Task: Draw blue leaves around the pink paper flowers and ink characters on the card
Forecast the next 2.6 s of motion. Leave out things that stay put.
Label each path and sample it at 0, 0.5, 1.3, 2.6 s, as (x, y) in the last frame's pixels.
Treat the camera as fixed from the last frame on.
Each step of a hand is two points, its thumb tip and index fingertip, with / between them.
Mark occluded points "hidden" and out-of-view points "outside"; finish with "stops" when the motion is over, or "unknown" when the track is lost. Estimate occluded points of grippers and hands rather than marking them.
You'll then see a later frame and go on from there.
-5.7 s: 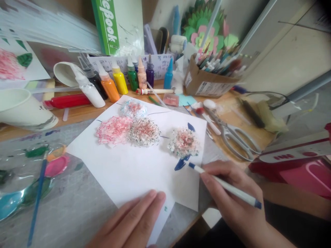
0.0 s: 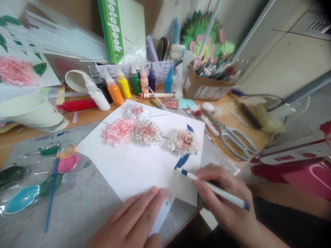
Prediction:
white and blue marker pen: (212, 187) (219, 187) (218, 178) (220, 176)
left hand: (146, 229)/(156, 221) (144, 225)/(160, 212) (144, 228)/(160, 213) (164, 244)/(152, 232)
right hand: (198, 185)/(201, 183) (202, 179)/(205, 182) (205, 172)/(206, 173) (211, 170)/(211, 179)

